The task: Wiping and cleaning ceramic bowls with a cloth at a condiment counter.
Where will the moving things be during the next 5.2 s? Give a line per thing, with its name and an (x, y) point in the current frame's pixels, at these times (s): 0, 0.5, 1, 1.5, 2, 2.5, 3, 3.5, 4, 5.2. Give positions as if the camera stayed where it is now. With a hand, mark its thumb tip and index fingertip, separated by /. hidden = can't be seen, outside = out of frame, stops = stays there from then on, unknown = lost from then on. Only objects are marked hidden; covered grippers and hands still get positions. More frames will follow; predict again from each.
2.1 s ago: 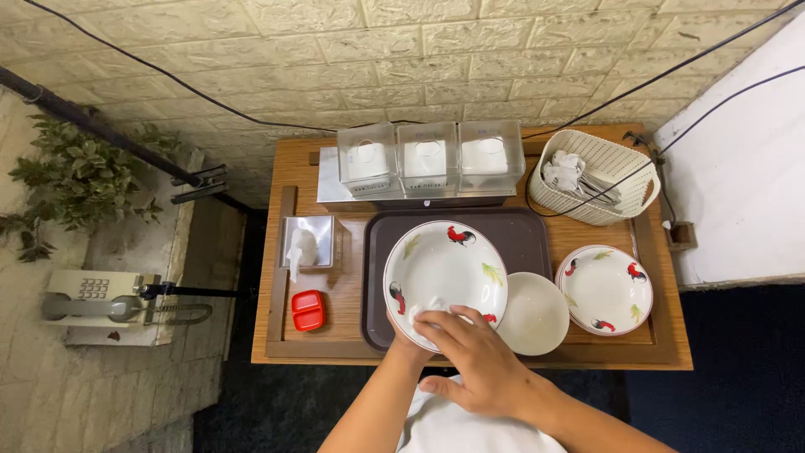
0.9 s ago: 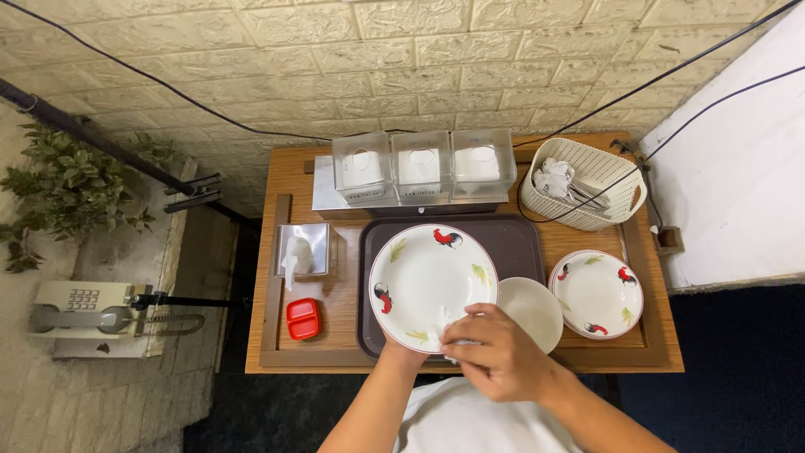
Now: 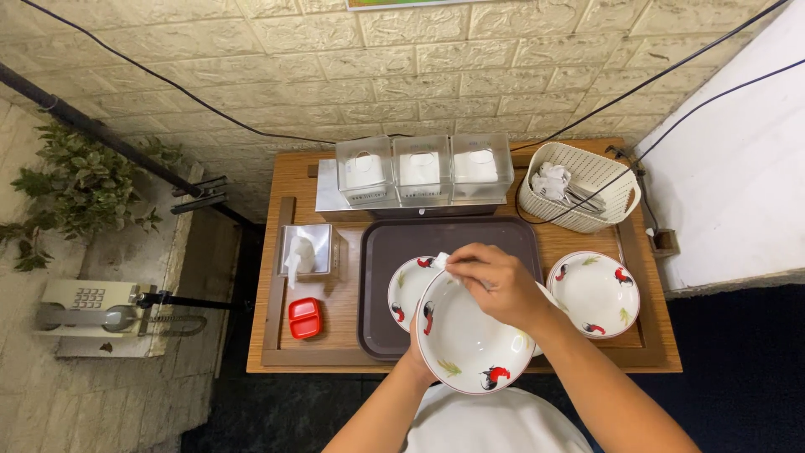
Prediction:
white ceramic bowl with rooster pattern: (475, 330) (457, 298) (446, 302) (447, 310) (415, 307) (414, 298) (415, 297) (419, 293) (404, 287) (419, 295)
crumpled white wiping tissue: (443, 262) (419, 358) (448, 351) (423, 341) (397, 330) (370, 319) (407, 244) hidden hidden (392, 270)
left hand: (433, 290)/(477, 289) (404, 287)/(442, 272) (401, 293)/(438, 278) (403, 304)/(442, 292) (369, 298)/(409, 281) (367, 288)/(409, 276) (372, 282)/(412, 263) (375, 282)/(407, 278) (359, 275)/(398, 262) (378, 281)/(416, 267)
right hand: (460, 277)/(450, 269) (450, 371)/(426, 366) (454, 358)/(447, 346) (435, 393)/(418, 354) (403, 371)/(395, 355) (369, 378)/(369, 329) (381, 295)/(402, 249) (361, 330)/(373, 285) (402, 344)/(415, 311) (374, 312)/(388, 270)

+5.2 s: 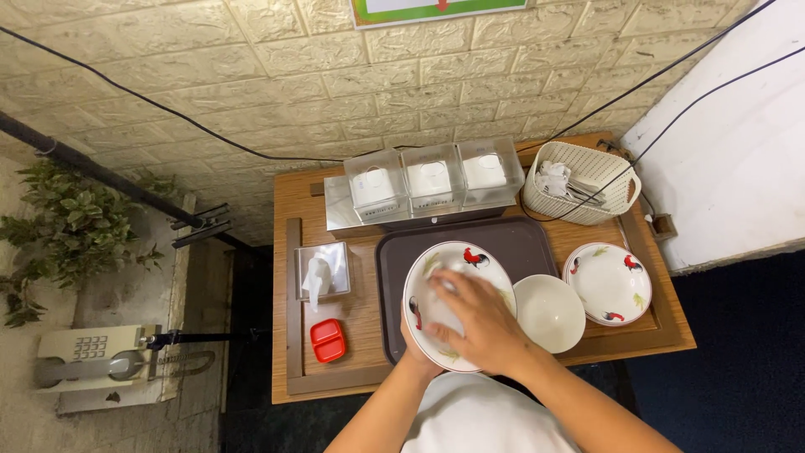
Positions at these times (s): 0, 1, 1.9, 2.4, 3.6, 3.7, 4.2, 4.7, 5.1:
white ceramic bowl with rooster pattern: (458, 305) (446, 303) (475, 306) (478, 313) (583, 304) (606, 298) (627, 278) (610, 280) (608, 281)
crumpled white wiping tissue: (440, 284) (458, 353) (449, 326) (453, 319) hidden hidden hidden hidden hidden
left hand: (414, 295)/(450, 277) (401, 294)/(439, 280) (429, 293)/(460, 290) (433, 293)/(470, 285) (540, 282)/(580, 281) (557, 269)/(596, 271) (601, 265)/(588, 249) (579, 274)/(570, 251) (576, 277)/(564, 253)
right hand: (429, 329)/(434, 284) (440, 377)/(439, 343) (433, 345)/(433, 309) (438, 338)/(442, 295) (627, 295)/(619, 303) (651, 290)/(638, 293) (657, 280)/(662, 280) (638, 283)/(652, 279) (639, 283)/(656, 278)

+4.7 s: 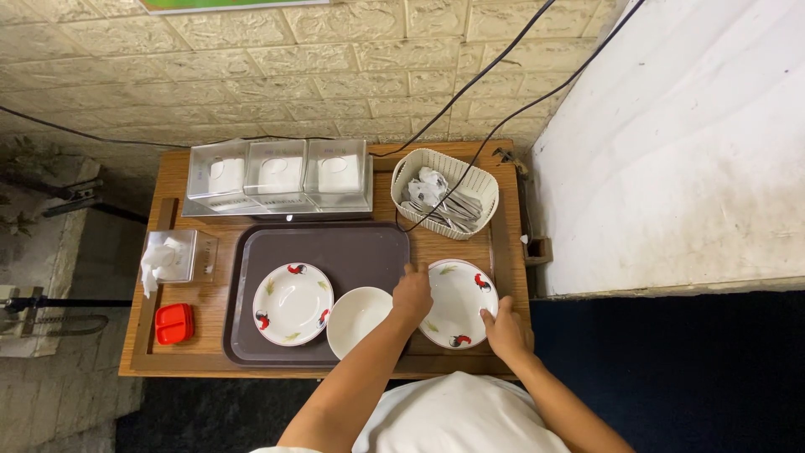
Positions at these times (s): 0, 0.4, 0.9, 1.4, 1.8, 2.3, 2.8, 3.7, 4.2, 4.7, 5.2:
white ceramic bowl with rooster pattern: (293, 303) (293, 303) (293, 303) (321, 308) (309, 304) (260, 301) (274, 310) (282, 307) (288, 308) (281, 303) (289, 300)
crumpled white wiping tissue: hidden hidden hidden hidden hidden hidden (174, 311) (217, 272) (187, 269) (135, 304) (151, 329)
left hand: (425, 293)/(423, 268) (425, 296)/(419, 269) (322, 294)/(318, 293) (271, 322)/(261, 310) (243, 296)/(261, 300) (206, 270)/(240, 266) (221, 273)/(252, 271) (217, 281)/(252, 277) (219, 285)/(249, 276) (198, 327)/(219, 309) (224, 283)/(252, 281)
right hand: (482, 310)/(501, 308) (479, 310)/(502, 307) (366, 297)/(381, 297) (314, 301)/(329, 285) (297, 285)/(308, 275) (235, 281)/(264, 254) (179, 315)/(179, 290) (181, 307)/(214, 275) (160, 313)/(190, 274) (128, 337)/(133, 309) (146, 361)/(151, 340)

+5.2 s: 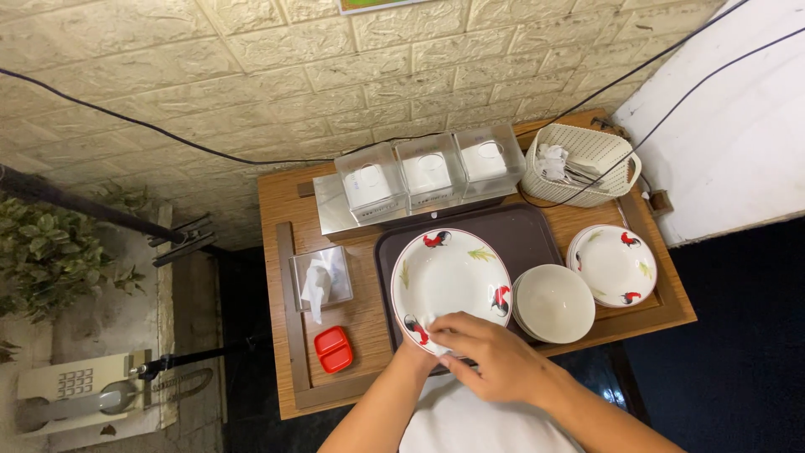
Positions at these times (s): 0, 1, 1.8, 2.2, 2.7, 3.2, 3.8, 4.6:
white ceramic bowl with rooster pattern: (452, 292) (454, 303) (459, 302) (447, 287) (437, 282) (455, 289) (452, 285) (440, 284)
crumpled white wiping tissue: (431, 330) (420, 311) (461, 259) (436, 335) (434, 327) (431, 262) (413, 281) (411, 326)
left hand: (416, 282)/(446, 272) (411, 292)/(441, 280) (416, 289)/(455, 266) (399, 289)/(444, 266) (391, 277)/(429, 248) (409, 280)/(443, 255) (424, 292)/(435, 269) (408, 274)/(438, 253)
right hand: (446, 361)/(435, 340) (423, 349)/(422, 309) (436, 311)/(457, 266) (434, 366)/(434, 335) (441, 358)/(432, 332) (424, 308)/(430, 264) (414, 323)/(416, 275) (423, 346)/(410, 324)

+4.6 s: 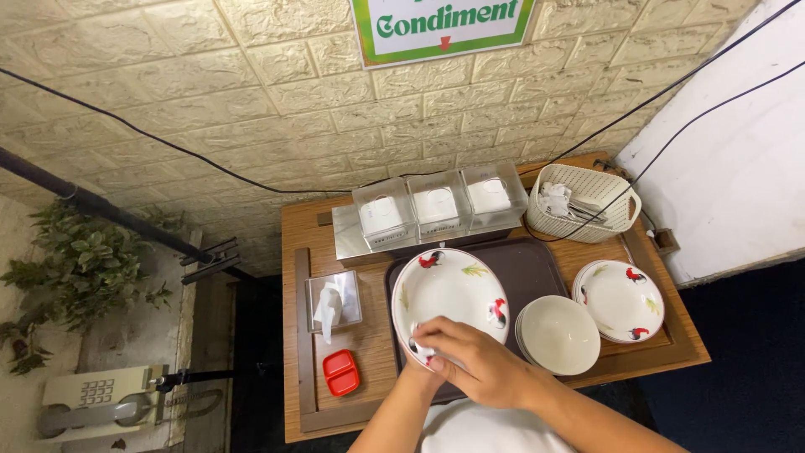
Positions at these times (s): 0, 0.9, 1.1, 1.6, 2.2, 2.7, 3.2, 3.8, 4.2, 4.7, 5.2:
white ceramic bowl with rooster pattern: (450, 310) (439, 311) (453, 309) (438, 301) (463, 314) (427, 297) (434, 295) (462, 300) (522, 305) (559, 338) (560, 301)
crumpled white wiping tissue: (421, 345) (462, 351) (448, 354) (448, 357) (448, 260) (465, 309) (422, 341) (504, 334) (558, 330) (626, 325) hidden
left hand: (420, 298)/(449, 279) (399, 306)/(431, 283) (416, 313)/(443, 298) (391, 298)/(425, 275) (421, 297)/(455, 270) (387, 284)/(426, 258) (408, 288)/(440, 269) (435, 294)/(469, 282) (486, 299)/(520, 282) (522, 343)/(545, 300) (487, 350)/(507, 313)
right hand: (432, 364)/(420, 343) (455, 365)/(461, 351) (434, 365)/(422, 341) (456, 377)/(439, 355) (441, 310)/(449, 262) (452, 370)/(458, 318) (434, 385)/(424, 342) (471, 362)/(475, 327) (526, 341)/(519, 310) (635, 333)/(615, 326) (603, 297)/(573, 290)

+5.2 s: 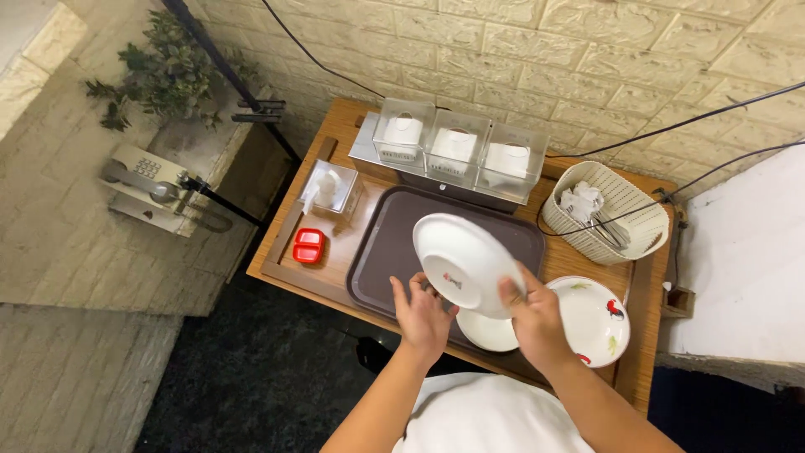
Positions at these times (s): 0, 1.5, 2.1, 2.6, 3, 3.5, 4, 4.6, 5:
white ceramic bowl with rooster pattern: (467, 264) (435, 266) (432, 272) (437, 281) (458, 270) (436, 244) (395, 238) (402, 239) (394, 233)
crumpled white wiping tissue: hidden (455, 215) (440, 219) (440, 234) hidden hidden hidden hidden hidden
left hand: (392, 277)/(436, 266) (395, 271)/(434, 279) (405, 276)/(421, 305) (411, 279)/(448, 296) (428, 273)/(467, 281) (403, 245)/(449, 267) (347, 210)/(391, 212) (362, 208)/(407, 232) (349, 202)/(395, 213)
right hand: (505, 281)/(487, 264) (454, 235)/(457, 220) (440, 254)/(438, 228) (432, 275)/(433, 244) (455, 294)/(443, 270) (420, 296)/(415, 260) (388, 282)/(418, 249) (339, 253)/(365, 216) (354, 247)/(383, 209)

